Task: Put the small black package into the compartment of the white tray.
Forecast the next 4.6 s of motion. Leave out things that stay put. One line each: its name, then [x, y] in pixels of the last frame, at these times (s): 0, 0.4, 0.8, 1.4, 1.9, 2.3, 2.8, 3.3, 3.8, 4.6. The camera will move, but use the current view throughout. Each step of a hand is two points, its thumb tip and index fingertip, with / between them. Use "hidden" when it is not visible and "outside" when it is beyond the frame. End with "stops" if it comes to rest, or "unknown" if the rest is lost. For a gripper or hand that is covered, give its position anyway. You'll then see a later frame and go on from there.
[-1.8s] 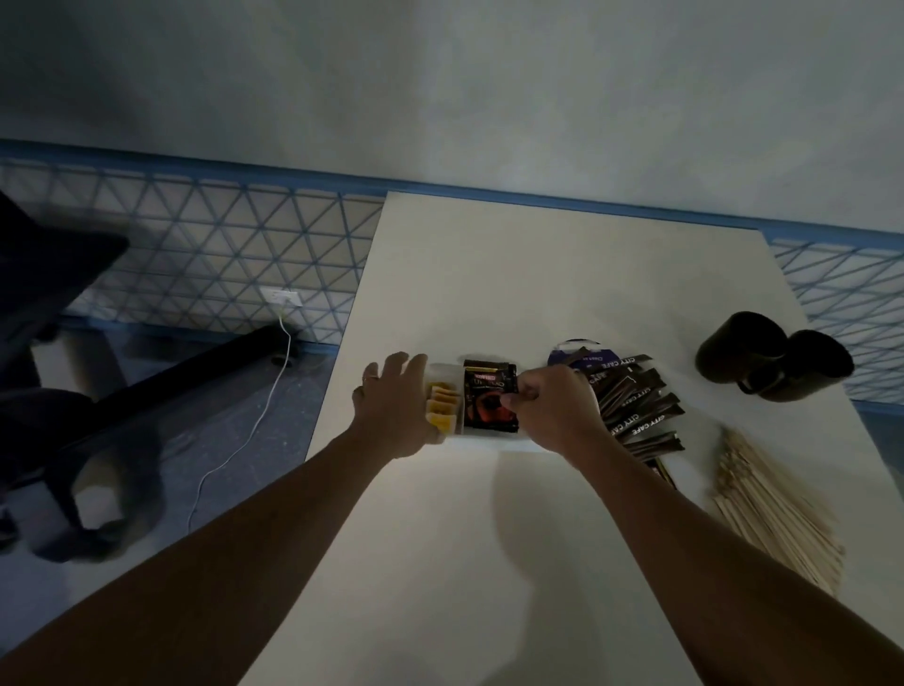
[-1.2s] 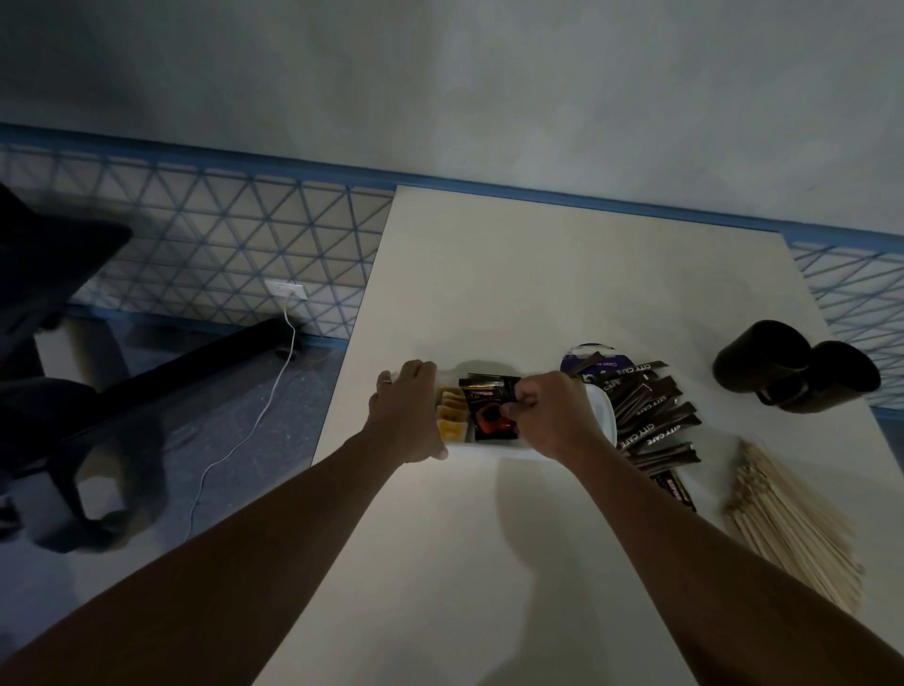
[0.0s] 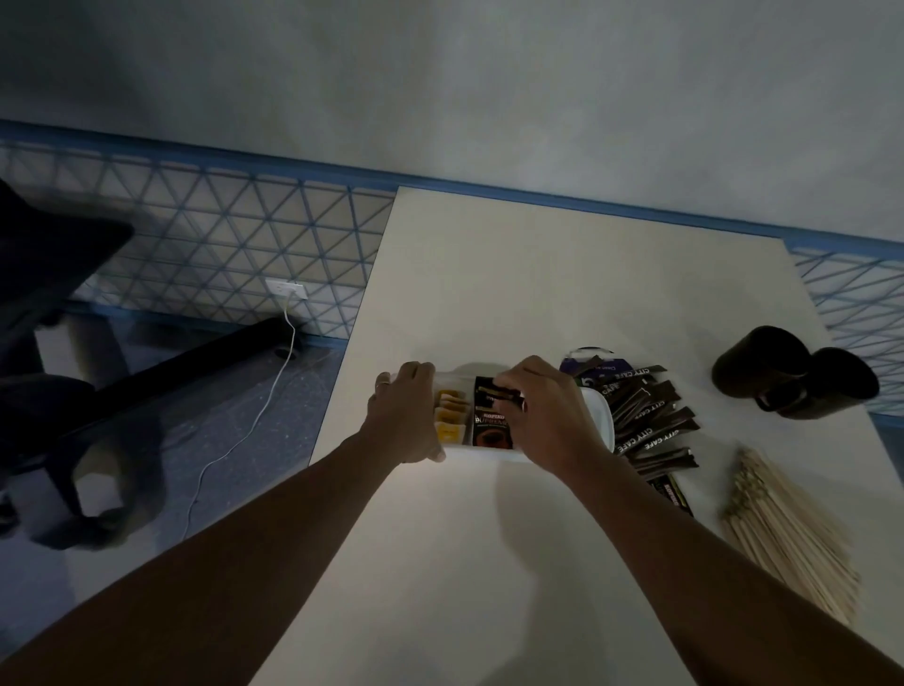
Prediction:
small black package: [671, 494] [671, 494] [671, 494] [671, 494] [671, 494] [671, 494] [673, 521] [656, 525] [591, 450] [493, 419]
left hand: [449, 458]/[430, 375] [450, 456]/[430, 374] [450, 458]/[430, 376] [448, 460]/[431, 376] [530, 416]/[521, 382] [645, 498]/[640, 486] [639, 533]/[623, 492] [625, 518]/[614, 512] [558, 443]/[560, 449] [457, 451]/[431, 367]
right hand: [500, 402]/[496, 383] [506, 405]/[497, 396] [494, 440]/[491, 375] [484, 427]/[500, 364] [597, 408]/[604, 389] [671, 486]/[690, 471] [654, 516]/[678, 506] [641, 524]/[639, 512] [590, 456]/[588, 452] [510, 418]/[515, 422]

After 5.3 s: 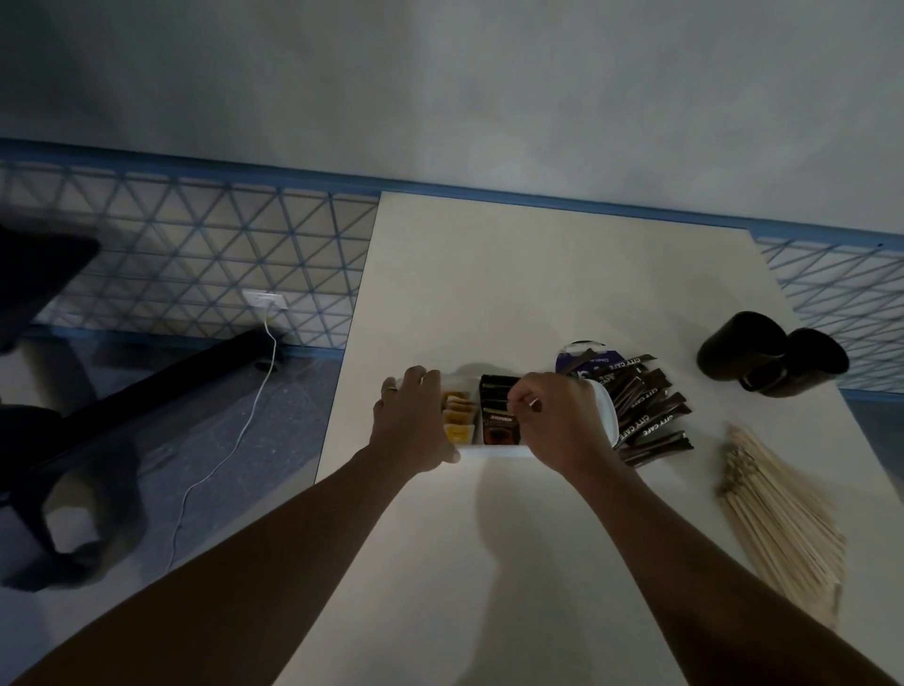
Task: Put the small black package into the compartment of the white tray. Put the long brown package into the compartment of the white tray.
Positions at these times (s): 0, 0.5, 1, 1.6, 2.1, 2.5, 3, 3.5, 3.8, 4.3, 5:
bunch of long brown packages: [657, 450] [657, 450] [657, 450] [657, 450] [680, 449] [693, 427] [695, 436] [686, 429] [674, 421] [695, 424] [666, 342]
bunch of long brown packages: hidden hidden hidden hidden [584, 356] [584, 356] [608, 337] [620, 342] [623, 351] [637, 310] [594, 312]
left hand: [462, 458]/[435, 381] [466, 458]/[436, 379] [559, 357]/[524, 327] [582, 364]/[575, 355] [582, 373]/[568, 354] [571, 368]/[567, 359] [612, 338]/[603, 344] [629, 370]/[615, 355] [612, 369]/[614, 362] [638, 313]/[625, 326] [604, 300]/[612, 308]
right hand: [521, 405]/[509, 404] [522, 414]/[508, 412] [650, 403]/[640, 416] [668, 434]/[678, 458] [683, 433]/[684, 442] [697, 412]/[697, 414] [695, 402]/[689, 409] [665, 403]/[674, 414] [664, 409]/[667, 417] [685, 401]/[687, 406] [652, 320]/[637, 331]

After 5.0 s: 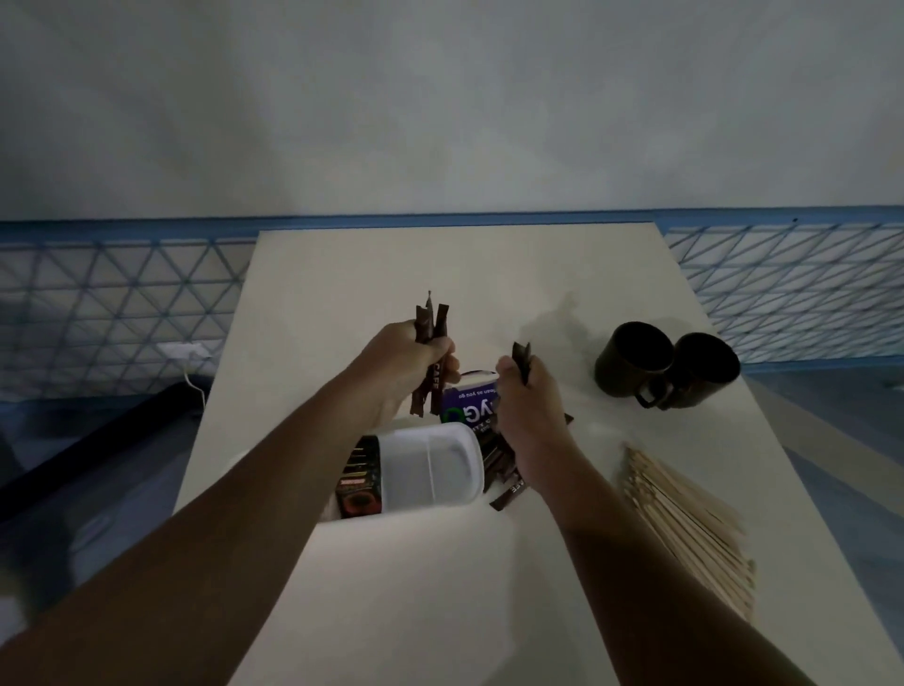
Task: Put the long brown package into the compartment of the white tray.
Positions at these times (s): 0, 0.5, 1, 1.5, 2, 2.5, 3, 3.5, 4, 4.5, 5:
bunch of long brown packages: [521, 379] [419, 404] [416, 423] [405, 461] [414, 453] [410, 459] [412, 459] hidden hidden hidden hidden
bunch of long brown packages: [429, 358] [370, 406] [378, 413] [385, 464] [390, 461] [391, 461] [395, 466] hidden hidden hidden hidden
bunch of long brown packages: [510, 492] [510, 492] [510, 492] [510, 492] [510, 492] [510, 492] [510, 492] [510, 492] [563, 454] [563, 445] [578, 433]
bunch of long brown packages: hidden hidden hidden hidden hidden hidden hidden [495, 418] [516, 412] [518, 404] [532, 398]
left hand: [442, 343]/[454, 349] [390, 403]/[396, 400] [395, 410]/[392, 397] [389, 422]/[383, 377] [392, 433]/[378, 396] [389, 410]/[401, 412] [420, 373]/[414, 362] [496, 397]/[495, 383] [505, 443]/[492, 401] [498, 422]/[496, 414] [511, 414]/[508, 399]
right hand: [506, 355]/[496, 367] [412, 377]/[410, 388] [415, 408]/[401, 423] [409, 400]/[417, 382] [417, 443]/[427, 420] [412, 426]/[406, 417] [485, 399]/[481, 396] [535, 458]/[543, 473] [567, 442]/[572, 455] [558, 427]/[565, 438] [569, 418]/[560, 428]

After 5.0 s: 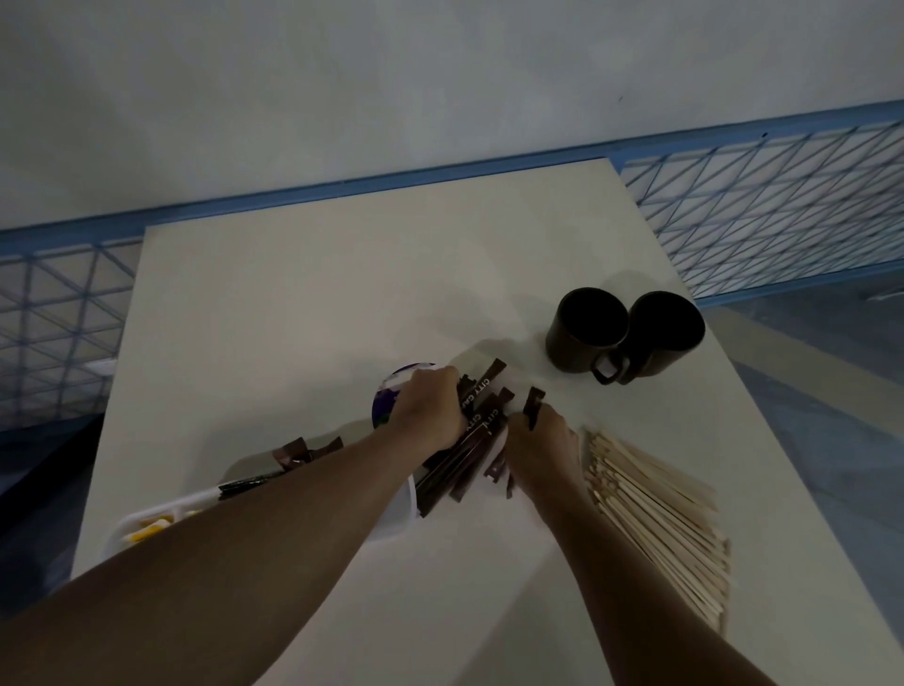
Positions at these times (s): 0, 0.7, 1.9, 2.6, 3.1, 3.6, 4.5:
bunch of long brown packages: [520, 436] [527, 421] [286, 470] [259, 504] [246, 527] [260, 553] hidden
bunch of long brown packages: [473, 392] [455, 356] [259, 438] [275, 497] [272, 502] [293, 512] hidden
left hand: [453, 412]/[449, 393] [458, 374]/[446, 369] [302, 453]/[303, 443] [293, 486]/[277, 504] [286, 481]/[279, 460] [281, 481]/[283, 431] [412, 413]/[411, 393]
right hand: [516, 410]/[509, 420] [518, 399]/[509, 399] [325, 413]/[317, 436] [299, 449]/[294, 452] [297, 443]/[279, 441] [319, 448]/[307, 422] [460, 450]/[480, 462]

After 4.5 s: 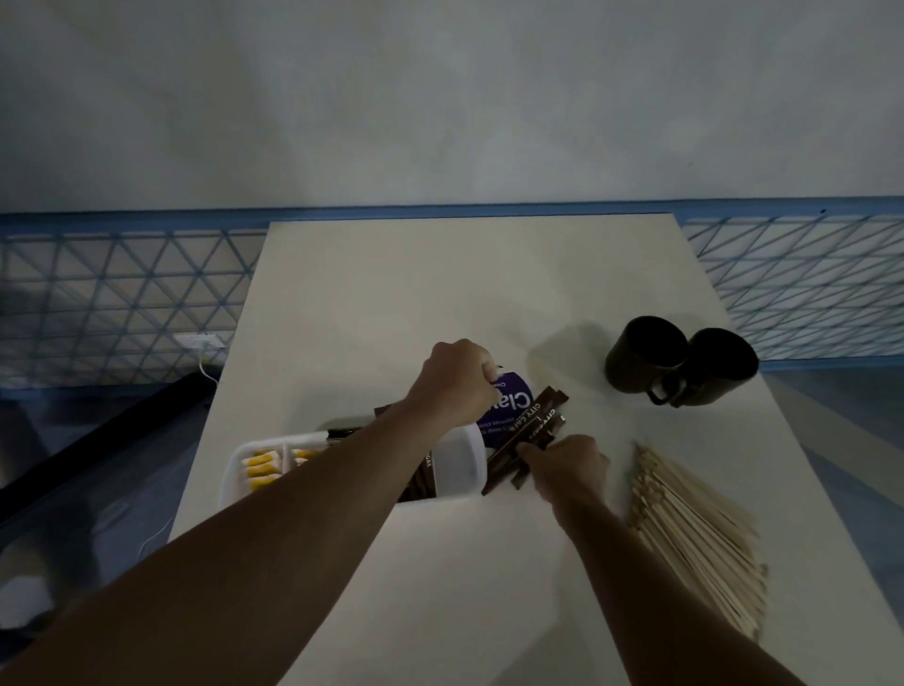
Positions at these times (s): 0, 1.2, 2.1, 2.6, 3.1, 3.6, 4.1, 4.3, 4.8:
bunch of long brown packages: [537, 450] [581, 430] [596, 426] [545, 441] [590, 436] [605, 429] [586, 415] [555, 391] [434, 383]
bunch of long brown packages: [528, 421] [537, 411] [528, 382] [526, 374] [553, 388] [562, 408] [540, 386] [507, 372] [379, 393]
left hand: [493, 395]/[493, 380] [527, 431]/[517, 419] [530, 385]/[518, 401] [525, 375]/[520, 394] [557, 405]/[562, 403] [565, 424]/[550, 420] [547, 400]/[546, 401] [522, 382]/[524, 379] [395, 406]/[398, 396]
right hand: [522, 441]/[537, 455] [570, 426]/[576, 420] [582, 407]/[570, 405] [533, 455]/[531, 445] [578, 459]/[581, 446] [589, 420]/[585, 428] [568, 416]/[551, 407] [539, 390]/[525, 386] [423, 373]/[409, 374]

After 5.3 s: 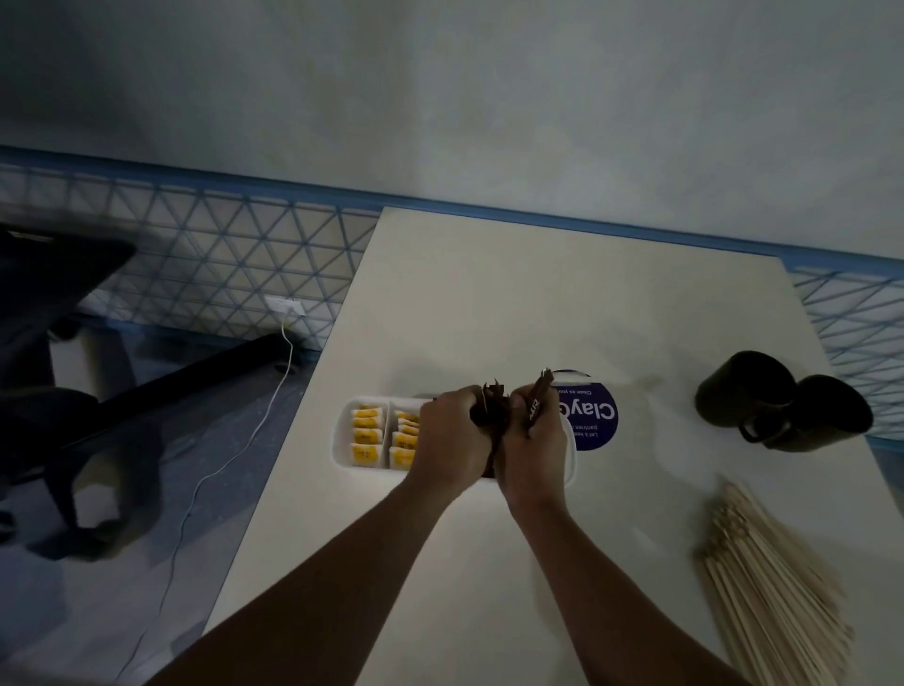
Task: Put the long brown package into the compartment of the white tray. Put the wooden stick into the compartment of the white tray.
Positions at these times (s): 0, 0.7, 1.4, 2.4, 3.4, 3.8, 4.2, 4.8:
bunch of long brown packages: [530, 410] [517, 423] [515, 433] stops
bunch of wooden sticks: [774, 584] [774, 584] [774, 584] [774, 584] [745, 596] [728, 580] [709, 586] [700, 586]
left hand: [501, 411]/[502, 412] [487, 423]/[486, 392] [510, 472]/[493, 388] [517, 425]/[495, 368] [760, 592]/[735, 589] [782, 587]/[749, 589] [774, 569]/[740, 559] [750, 552]/[747, 571]
right hand: [522, 398]/[515, 399] [511, 399]/[508, 407] [533, 442]/[526, 408] [536, 448]/[547, 428] [823, 584]/[809, 557] [803, 575]/[798, 567] [784, 568]/[768, 572] [771, 550]/[773, 565]

